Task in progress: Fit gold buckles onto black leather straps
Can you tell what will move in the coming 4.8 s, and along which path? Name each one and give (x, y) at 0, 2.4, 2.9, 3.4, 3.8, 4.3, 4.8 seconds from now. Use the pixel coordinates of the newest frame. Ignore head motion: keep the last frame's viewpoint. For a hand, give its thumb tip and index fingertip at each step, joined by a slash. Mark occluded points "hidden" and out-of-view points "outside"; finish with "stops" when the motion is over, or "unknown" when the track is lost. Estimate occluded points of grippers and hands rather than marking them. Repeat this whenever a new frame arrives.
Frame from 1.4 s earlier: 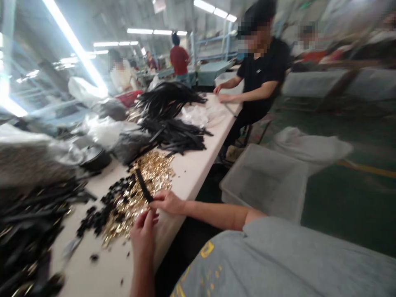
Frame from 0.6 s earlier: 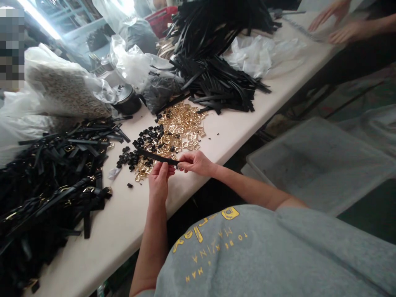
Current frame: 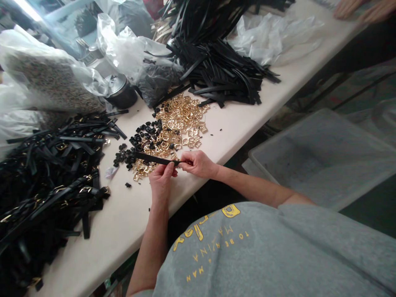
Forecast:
short black leather strap: (158, 160) hidden hidden (165, 170) (167, 163) (196, 125) (193, 128)

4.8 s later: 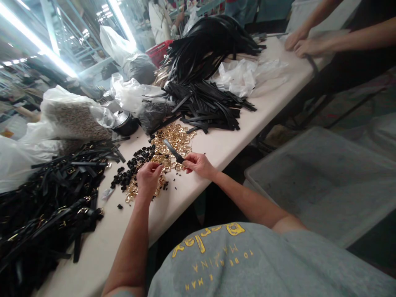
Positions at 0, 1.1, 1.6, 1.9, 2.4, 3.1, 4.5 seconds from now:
short black leather strap: (176, 154) (172, 160) (170, 157) (174, 156) (167, 173) (166, 170) (162, 167)
small black keeper loop: (161, 167) (178, 168) (180, 166) (181, 164) (181, 171) (181, 166) (180, 168)
left hand: (163, 166)/(160, 167) (177, 170)/(175, 168) (180, 168)/(178, 165) (181, 169)/(180, 164) (184, 176)/(182, 168) (179, 166)/(178, 162) (180, 168)/(179, 166)
right hand: (181, 164)/(184, 164) (180, 171)/(183, 172) (181, 170)/(180, 170) (182, 166)/(183, 165) (186, 170)/(184, 170) (184, 164)/(183, 165) (181, 171)/(184, 171)

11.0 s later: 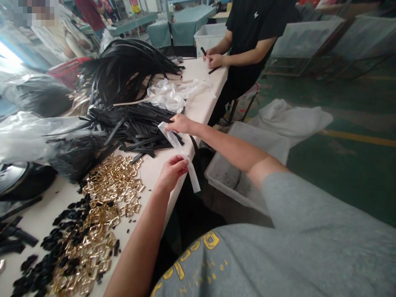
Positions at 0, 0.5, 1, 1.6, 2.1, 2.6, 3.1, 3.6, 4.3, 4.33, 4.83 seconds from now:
long black leather strap: (192, 139) (194, 139) (193, 141) (178, 138) (178, 140) (179, 140) (184, 138) (181, 156) (197, 161) (200, 163) (249, 194)
translucent plastic sleeve: (183, 154) (177, 143) (179, 150) (168, 152) (169, 141) (172, 143) (169, 147) (166, 135) (176, 138) (177, 137) (240, 162)
left hand: (189, 158)/(184, 158) (191, 157)/(186, 162) (192, 160)/(185, 158) (175, 160)/(175, 156) (185, 172)/(180, 175) unknown
right hand: (167, 127)/(170, 131) (166, 128)/(174, 130) (168, 125)/(175, 127) (171, 138)/(176, 153) (173, 150)/(176, 151) (173, 148)/(176, 149) (175, 147)/(180, 150) (172, 164)/(181, 167) (193, 167)/(195, 171) (197, 170)/(198, 174) (253, 199)/(246, 205)

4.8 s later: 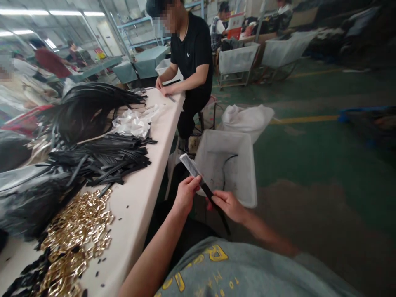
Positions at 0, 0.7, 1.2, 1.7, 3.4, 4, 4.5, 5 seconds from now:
long black leather strap: (208, 193) (207, 192) (200, 186) (201, 176) (194, 191) (182, 179) (162, 167) (164, 174)
translucent plastic sleeve: (191, 167) (195, 182) (193, 182) (193, 171) (194, 191) (182, 179) (162, 167) (164, 174)
left hand: (202, 177)/(202, 182) (205, 193)/(202, 194) (197, 185)/(194, 187) (198, 172)/(195, 175) (168, 149)/(175, 147) (153, 132)/(154, 126) unknown
right hand: (210, 196)/(211, 205) (213, 205)/(207, 190) (202, 194)/(195, 179) (207, 184)/(199, 176) (216, 215)/(211, 216) (211, 215)/(199, 214) (197, 206)/(183, 202) (196, 193)/(187, 193)

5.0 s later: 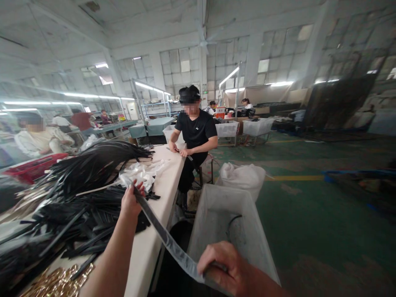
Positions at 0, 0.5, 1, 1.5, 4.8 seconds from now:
long black leather strap: (168, 241) (198, 272) outside outside hidden
translucent plastic sleeve: (168, 241) (198, 272) outside outside hidden
left hand: (133, 187)/(138, 182) (193, 218)/(197, 221) (201, 245)/(203, 247) (216, 267)/(217, 278) unknown
right hand: (208, 270)/(199, 270) (206, 181)/(202, 182) (217, 210)/(210, 210) (206, 244)/(198, 247) (129, 212)/(131, 210)

